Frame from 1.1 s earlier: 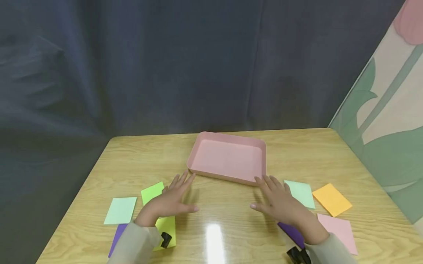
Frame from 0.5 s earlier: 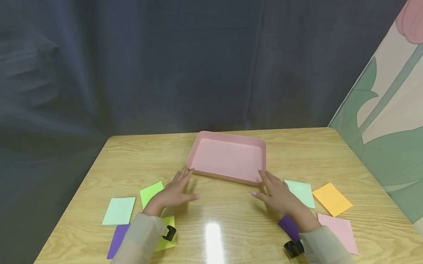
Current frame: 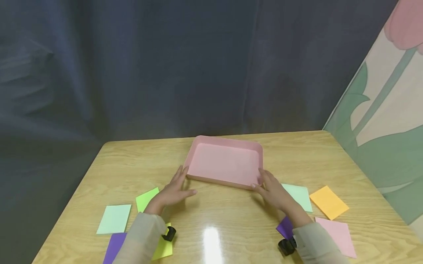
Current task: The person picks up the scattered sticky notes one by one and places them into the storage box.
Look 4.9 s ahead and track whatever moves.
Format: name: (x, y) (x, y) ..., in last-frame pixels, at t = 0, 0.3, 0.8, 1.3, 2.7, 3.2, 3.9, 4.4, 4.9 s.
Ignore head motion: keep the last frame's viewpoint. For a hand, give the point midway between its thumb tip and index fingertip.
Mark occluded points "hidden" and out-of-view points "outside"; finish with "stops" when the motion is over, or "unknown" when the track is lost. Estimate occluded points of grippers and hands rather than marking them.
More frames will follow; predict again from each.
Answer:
pink plastic storage tray: (225, 162) (225, 162) (225, 163) (224, 163) (223, 186) (223, 197) (223, 208) (224, 212) (228, 212)
left hand: (197, 177) (197, 174) (192, 166) (189, 167) (189, 201) (185, 214) stops
right hand: (261, 176) (264, 173) (266, 174) (266, 175) (271, 194) (273, 203) (275, 214) (280, 216) (296, 222)

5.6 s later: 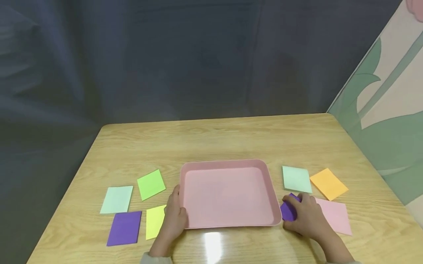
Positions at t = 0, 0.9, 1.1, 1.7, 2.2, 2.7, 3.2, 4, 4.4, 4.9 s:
purple sticky note pad: (295, 210) (298, 208) (296, 204) (265, 195) (248, 199) (239, 203) (232, 205) (222, 208) (221, 210) (221, 212)
right hand: (288, 211) (294, 203) (291, 200) (262, 194) (244, 199) (235, 203) (231, 206) (218, 208) stops

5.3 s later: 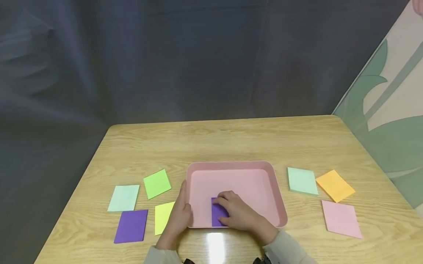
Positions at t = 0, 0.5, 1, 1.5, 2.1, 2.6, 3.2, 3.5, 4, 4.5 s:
pink sticky note pad: (341, 219) (341, 219) (341, 219) (341, 219) (341, 219) (340, 218) (338, 219) (337, 219) (336, 220) (323, 216)
right hand: (221, 210) (238, 201) (271, 193) (297, 196) (323, 207) (335, 207) (334, 206) (332, 207) (331, 206) (318, 204)

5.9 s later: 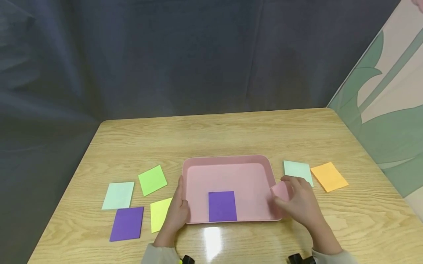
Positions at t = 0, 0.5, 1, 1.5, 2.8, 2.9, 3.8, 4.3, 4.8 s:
pink sticky note pad: (286, 196) (273, 195) (267, 194) (259, 194) (227, 201) (227, 201) (222, 203) (222, 205) (224, 207)
right hand: (282, 188) (269, 188) (264, 189) (256, 189) (222, 202) (221, 202) (215, 204) stops

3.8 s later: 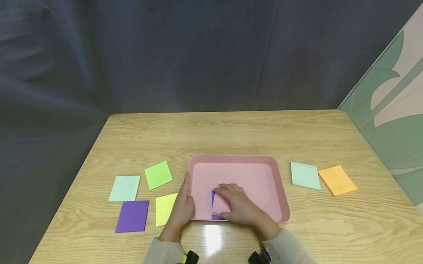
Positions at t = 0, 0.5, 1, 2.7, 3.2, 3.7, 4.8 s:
mint green sticky note pad: (305, 175) (305, 175) (305, 175) (305, 175) (306, 176) (304, 178) (281, 173)
right hand: (220, 202) (219, 203) (221, 202) (301, 173) (303, 174) (307, 178) (284, 176)

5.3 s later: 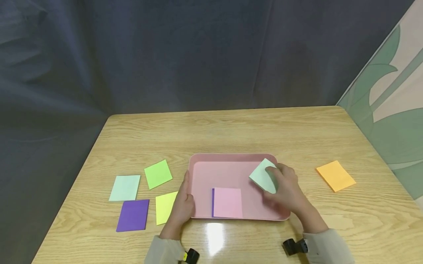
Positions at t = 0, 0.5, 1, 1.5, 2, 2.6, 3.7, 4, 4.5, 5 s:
mint green sticky note pad: (266, 177) (262, 185) (259, 192) (257, 196) (257, 201) stops
right hand: (271, 181) (265, 192) (264, 199) (262, 203) (260, 204) (259, 197) (307, 172) (324, 173) (337, 176) (334, 177)

